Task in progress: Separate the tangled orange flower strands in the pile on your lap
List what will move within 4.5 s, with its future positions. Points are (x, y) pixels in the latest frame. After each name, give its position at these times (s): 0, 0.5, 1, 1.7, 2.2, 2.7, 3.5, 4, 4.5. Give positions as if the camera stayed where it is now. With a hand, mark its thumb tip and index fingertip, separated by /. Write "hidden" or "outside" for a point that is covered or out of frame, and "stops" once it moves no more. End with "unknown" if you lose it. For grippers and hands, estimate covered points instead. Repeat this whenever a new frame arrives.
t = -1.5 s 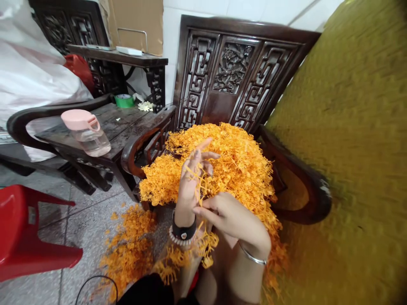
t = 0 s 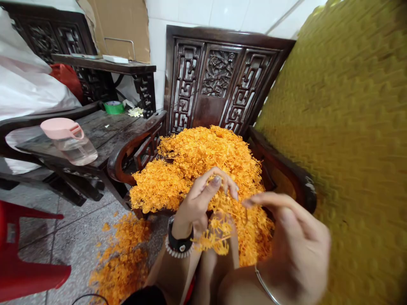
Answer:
tangled orange flower strand: (217, 222) (209, 208) (217, 194) (206, 181) (230, 220) (238, 213) (203, 213) (213, 211) (271, 254)
left hand: (220, 174)/(229, 190) (202, 162)/(217, 182) (178, 157)/(181, 148) (210, 173)/(199, 187) (202, 175)/(199, 203) (192, 164)/(205, 160) (197, 164)/(202, 178) (220, 178)/(213, 191) (190, 185)/(200, 204)
right hand: (276, 210)/(257, 202) (206, 188)/(210, 200) (225, 165)/(215, 167) (206, 187)/(206, 175) (234, 195)/(235, 210) unknown

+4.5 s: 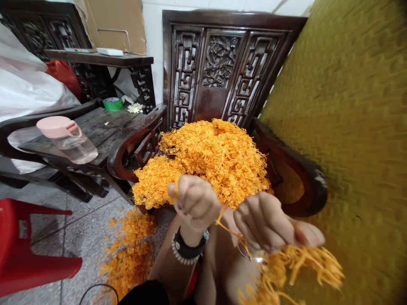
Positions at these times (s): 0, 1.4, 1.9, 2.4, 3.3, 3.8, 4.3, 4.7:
tangled orange flower strand: (280, 258) (230, 210) (267, 227) (238, 202) (282, 219) (243, 181) (237, 179) (243, 196)
left hand: (189, 183)/(201, 202) (239, 182)/(237, 198) (202, 159)/(206, 181) (243, 175)/(242, 189) (196, 158)/(198, 174) (149, 157)/(154, 158) (174, 162)/(170, 152) (230, 204)/(242, 177)
right hand: (295, 223)/(274, 229) (261, 168)/(255, 196) (278, 160)/(264, 185) (280, 163)/(262, 185) (302, 164)/(275, 188) (283, 157)/(263, 174) (273, 156)/(252, 161) (289, 167)/(262, 166)

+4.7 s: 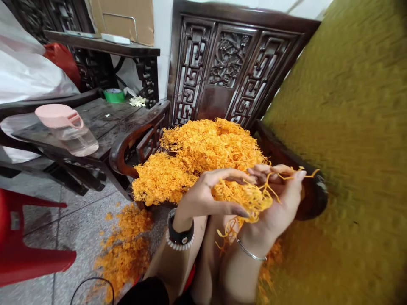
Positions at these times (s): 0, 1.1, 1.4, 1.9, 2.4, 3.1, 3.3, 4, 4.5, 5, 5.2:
tangled orange flower strand: (256, 199) (240, 192) (239, 192) (225, 194) (231, 209) (227, 195) (227, 196) (212, 198) (218, 209) (225, 215) (255, 203)
left hand: (247, 208)/(255, 180) (232, 198)/(228, 189) (229, 191)/(228, 187) (223, 169)/(219, 181) (227, 169)/(219, 178) (180, 157)/(184, 154) (181, 159)/(187, 154) (212, 163)/(207, 182) (193, 158)/(200, 182) (185, 160)/(197, 180) (175, 160)/(183, 170)
right hand: (305, 172)/(276, 170) (257, 164)/(242, 169) (264, 164)/(241, 161) (225, 172)/(226, 188) (253, 172)/(245, 198) (236, 163)/(237, 179) (231, 164)/(238, 180) (214, 204)/(228, 212) (229, 204)/(225, 204) (237, 202)/(228, 204) (261, 189)/(248, 201)

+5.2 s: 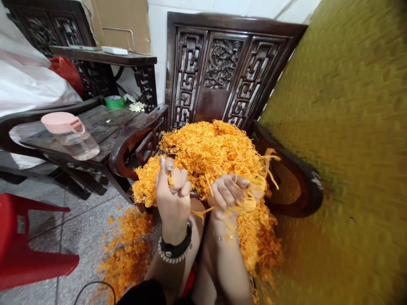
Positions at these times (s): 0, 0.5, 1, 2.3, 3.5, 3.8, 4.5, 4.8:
tangled orange flower strand: (240, 197) (231, 198) (224, 206) (260, 176) (224, 170) (244, 171) (242, 185) (231, 184)
left hand: (167, 159)/(174, 168) (157, 168)/(183, 195) (206, 168)/(197, 191) (160, 170)/(177, 199) (215, 171)/(212, 173) (226, 177)/(217, 189) (227, 182)/(223, 205) (218, 171)/(213, 194)
right hand: (247, 184)/(236, 197) (235, 188)/(244, 200) (221, 186)/(231, 205) (248, 173)/(253, 200) (221, 178)/(219, 190) (239, 176)/(240, 164) (257, 181)/(248, 199) (250, 177)/(245, 198)

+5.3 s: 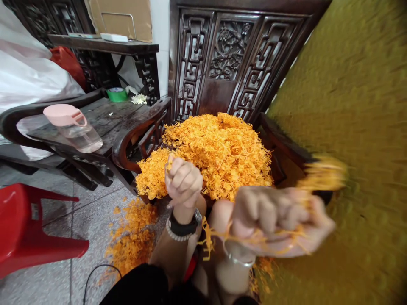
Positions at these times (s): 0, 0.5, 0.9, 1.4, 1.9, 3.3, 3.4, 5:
tangled orange flower strand: (246, 186) (259, 194) (248, 188) (235, 173) (213, 179) (243, 189) (239, 193) hidden
left hand: (191, 160)/(198, 187) (220, 169)/(224, 181) (222, 170)/(227, 177) (218, 167)/(215, 192) (212, 159)/(198, 181) (209, 157)/(216, 177) (214, 158)/(222, 169) (141, 139)/(151, 143)

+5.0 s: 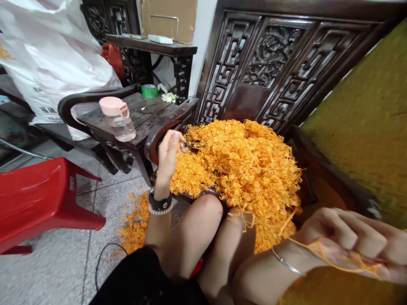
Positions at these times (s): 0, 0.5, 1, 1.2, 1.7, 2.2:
tangled orange flower strand: hidden hidden outside (242, 292) hidden hidden
left hand: (178, 138)/(184, 143) (183, 164)/(184, 156) (214, 242)/(228, 228) (245, 303)/(253, 269) (235, 262)/(242, 267) (246, 256)/(252, 256)

